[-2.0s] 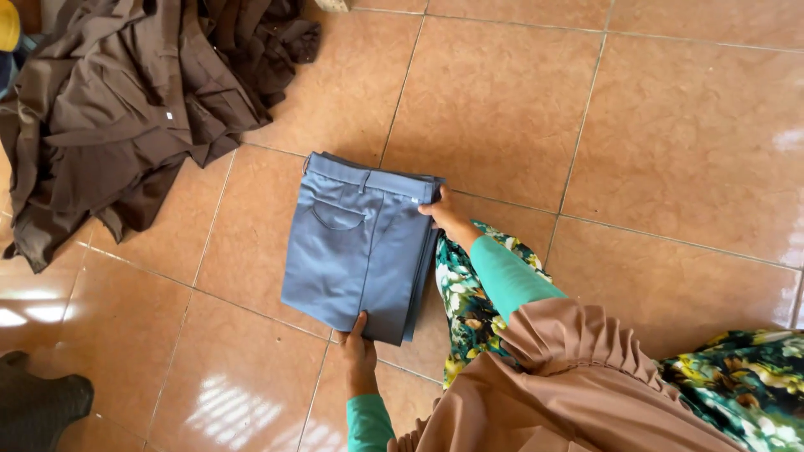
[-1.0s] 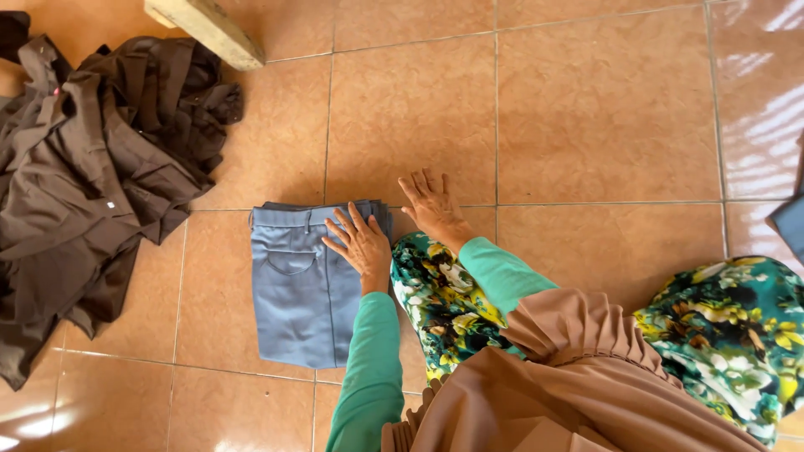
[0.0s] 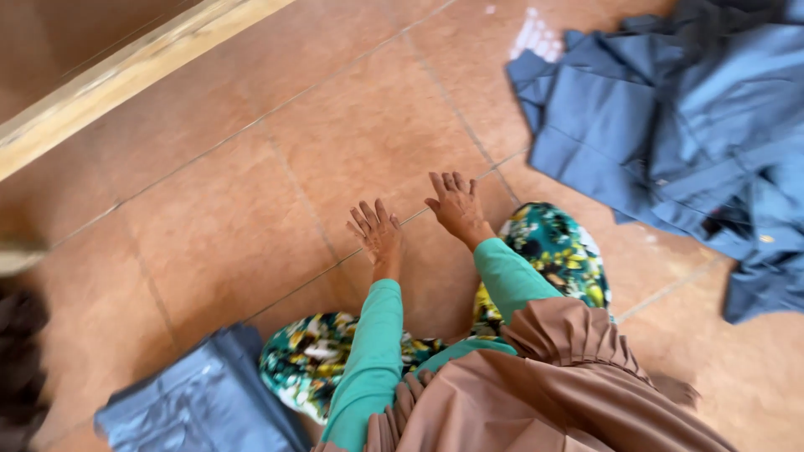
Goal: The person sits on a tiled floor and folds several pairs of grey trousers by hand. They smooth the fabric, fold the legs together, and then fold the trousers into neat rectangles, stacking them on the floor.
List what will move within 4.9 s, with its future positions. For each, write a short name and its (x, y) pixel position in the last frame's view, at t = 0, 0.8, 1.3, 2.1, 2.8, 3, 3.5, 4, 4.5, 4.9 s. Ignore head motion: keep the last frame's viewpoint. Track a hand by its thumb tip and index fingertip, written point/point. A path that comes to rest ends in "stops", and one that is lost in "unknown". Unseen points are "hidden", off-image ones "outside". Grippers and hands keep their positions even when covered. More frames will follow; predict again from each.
grey-blue trousers: (741, 119) (741, 119) outside (669, 189) (554, 188) (500, 188) (485, 188) (387, 215) (364, 226) (367, 229)
left hand: (394, 217)/(376, 201) (614, 205)/(612, 184) (620, 178)/(626, 173) (485, 178)/(454, 185) (318, 202)/(305, 215) (270, 249)/(266, 256) (377, 221)/(393, 234) (278, 263)/(291, 281) (310, 228)/(301, 217) (368, 198)/(368, 195)
right hand: (425, 200)/(431, 173) outside outside (484, 185)/(489, 150) (443, 234)/(423, 197) (424, 239)/(402, 221) (409, 248)/(399, 229) (432, 254)/(405, 238) (505, 177)/(489, 159) (536, 178)/(543, 171)

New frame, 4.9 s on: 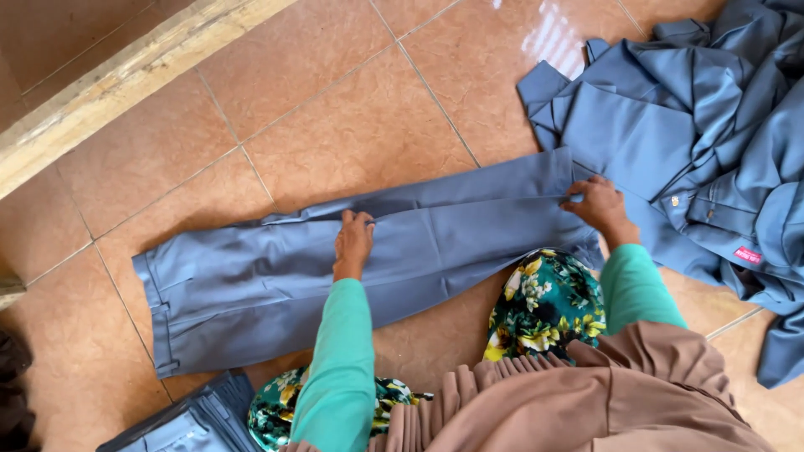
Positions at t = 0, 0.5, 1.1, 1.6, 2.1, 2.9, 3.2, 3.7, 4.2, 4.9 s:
grey-blue trousers: (371, 261) (370, 252) (376, 250) (380, 240) (409, 236) (427, 239) (423, 232) (431, 229) (341, 263) (359, 261)
left hand: (372, 226)/(371, 221) (355, 210)/(346, 191) (365, 203)/(362, 202) (396, 207)/(398, 193) (472, 236)/(469, 215) (364, 199)/(362, 196) (357, 183)/(353, 180) (439, 241)/(437, 229) (311, 272)/(336, 264) (391, 289)/(382, 268)
right hand: (561, 205)/(568, 195) (557, 178)/(578, 153) (568, 187)/(577, 184) (576, 185)/(580, 182) (639, 119)/(629, 122) (642, 189)/(663, 182) (642, 185)/(664, 182) (678, 143)/(685, 152) (404, 243)/(405, 222) (489, 241)/(490, 233)

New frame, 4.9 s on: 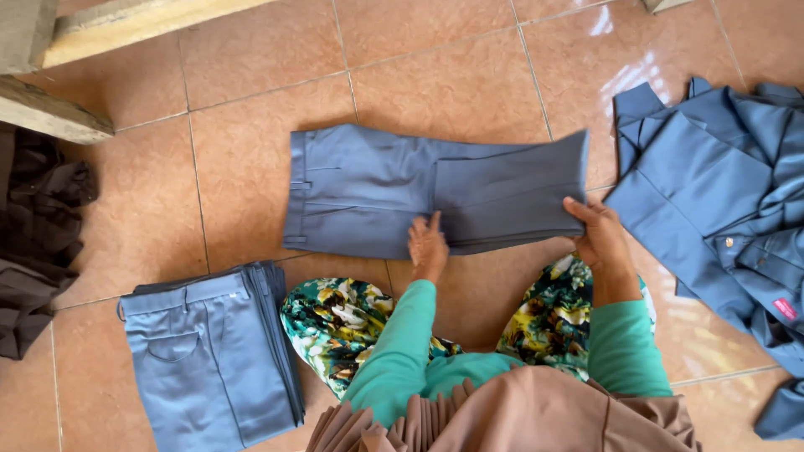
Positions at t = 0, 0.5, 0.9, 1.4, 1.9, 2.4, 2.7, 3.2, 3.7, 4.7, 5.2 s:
grey-blue trousers: (430, 192) (473, 217) (460, 213) (456, 214) (465, 211) (436, 225) (433, 200) (458, 206) (467, 205) (474, 208) (472, 210)
left hand: (440, 235)/(438, 213) (412, 220)/(426, 229) (405, 243)/(398, 234) (395, 252)/(386, 249) (420, 261)/(391, 261) (394, 247)/(398, 260) (463, 199)/(457, 174) (450, 271)/(440, 276) (393, 250)/(387, 245) (416, 258)/(416, 261) (414, 253)/(405, 264)
right hand: (564, 200)/(565, 196) (459, 245)/(451, 226) (517, 256)/(519, 231) (514, 269)/(516, 268) (503, 288)/(507, 245) (486, 280)/(475, 257) (468, 273)/(468, 261) (501, 276)/(518, 258) (509, 266)/(512, 263) (543, 253)/(540, 251) (538, 263)/(543, 262)

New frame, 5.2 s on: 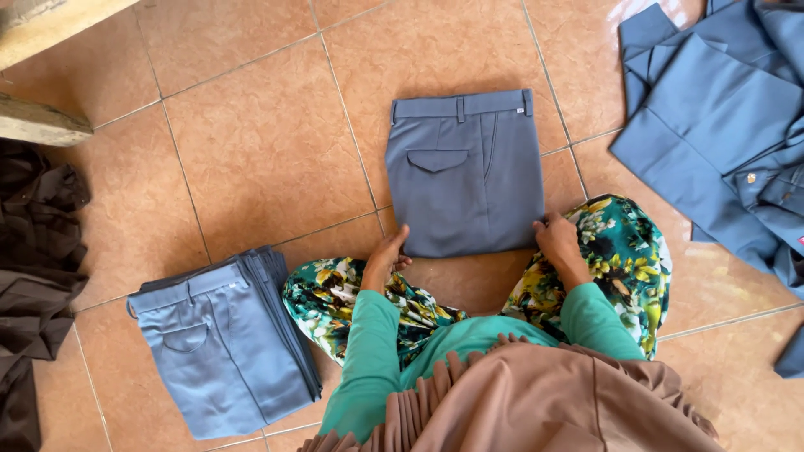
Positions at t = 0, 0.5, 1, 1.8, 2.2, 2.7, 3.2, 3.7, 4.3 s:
grey-blue trousers: (465, 173) (458, 174) (432, 195) (163, 359) (224, 358) (220, 366) stops
left hand: (408, 224)/(402, 235) (435, 244)/(442, 267) (423, 246)/(408, 244) (221, 426)/(202, 421) (268, 408)/(250, 421) (233, 389)/(199, 403) (233, 291)/(199, 288) (360, 185)/(336, 165) (521, 130)/(511, 104)
right hand: (539, 221)/(545, 219) (516, 219)/(535, 208) (495, 192)/(491, 200) (206, 271)/(208, 235) (245, 277)/(243, 250) (240, 284)/(221, 260) (241, 280)/(219, 253) (386, 173)/(390, 140) (539, 129)/(559, 103)

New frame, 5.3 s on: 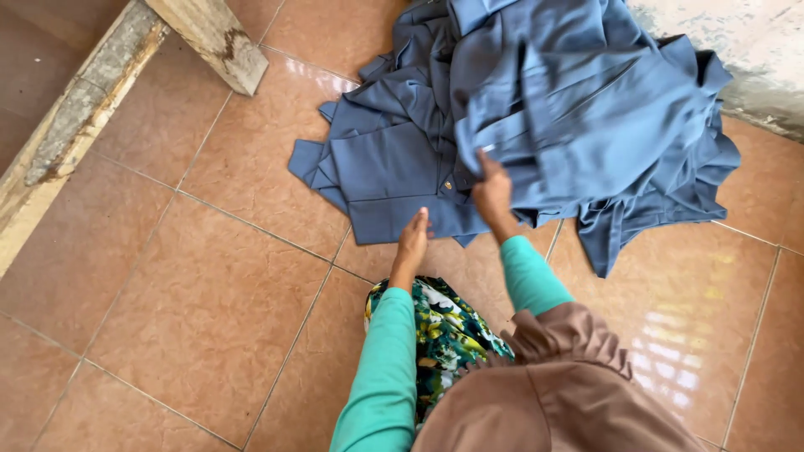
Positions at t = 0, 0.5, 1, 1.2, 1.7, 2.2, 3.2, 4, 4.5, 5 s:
grey-blue trousers: (590, 126) (535, 174) (510, 180) (516, 177) (447, 200) (428, 220) (379, 251) (321, 293) (284, 337) (259, 376)
left hand: (425, 210)/(425, 211) (347, 238)/(345, 240) (337, 224)/(316, 205) (366, 223)/(343, 204) (241, 307)/(247, 300) (263, 329)/(257, 329) (222, 407)/(225, 419) (255, 404)/(277, 407) outside (270, 403)/(298, 400)
right hand: (484, 183)/(477, 149) (394, 255)/(373, 224) (405, 188)/(407, 181) (412, 147)/(415, 136) (271, 263)/(259, 245) (274, 348)/(252, 321) (295, 391)/(264, 391) (300, 397)/(273, 395) (316, 374)/(288, 378) (317, 363)/(298, 369)

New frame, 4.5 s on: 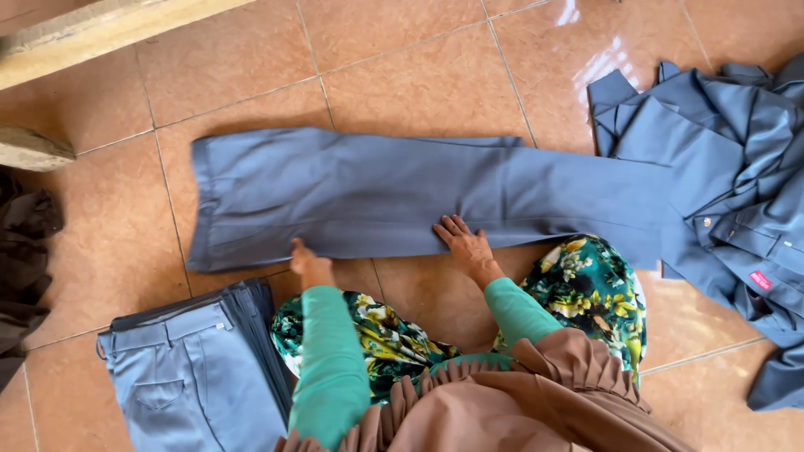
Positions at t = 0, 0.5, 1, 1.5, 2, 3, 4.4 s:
grey-blue trousers: (433, 197) (396, 205) (383, 200) (375, 195) (363, 202) (371, 195) (373, 203)
left hand: (329, 268)/(295, 240) (392, 230)/(399, 248) (388, 205)/(389, 213) (311, 217)/(313, 217) (375, 242)/(356, 244) (353, 227)/(347, 239) (408, 238)/(413, 253)
right hand: (458, 244)/(434, 227) (463, 238)/(444, 228) (556, 210)/(550, 193) (534, 193)/(521, 186) (549, 197)/(566, 177) (577, 178)/(598, 151) (574, 191)/(592, 183)

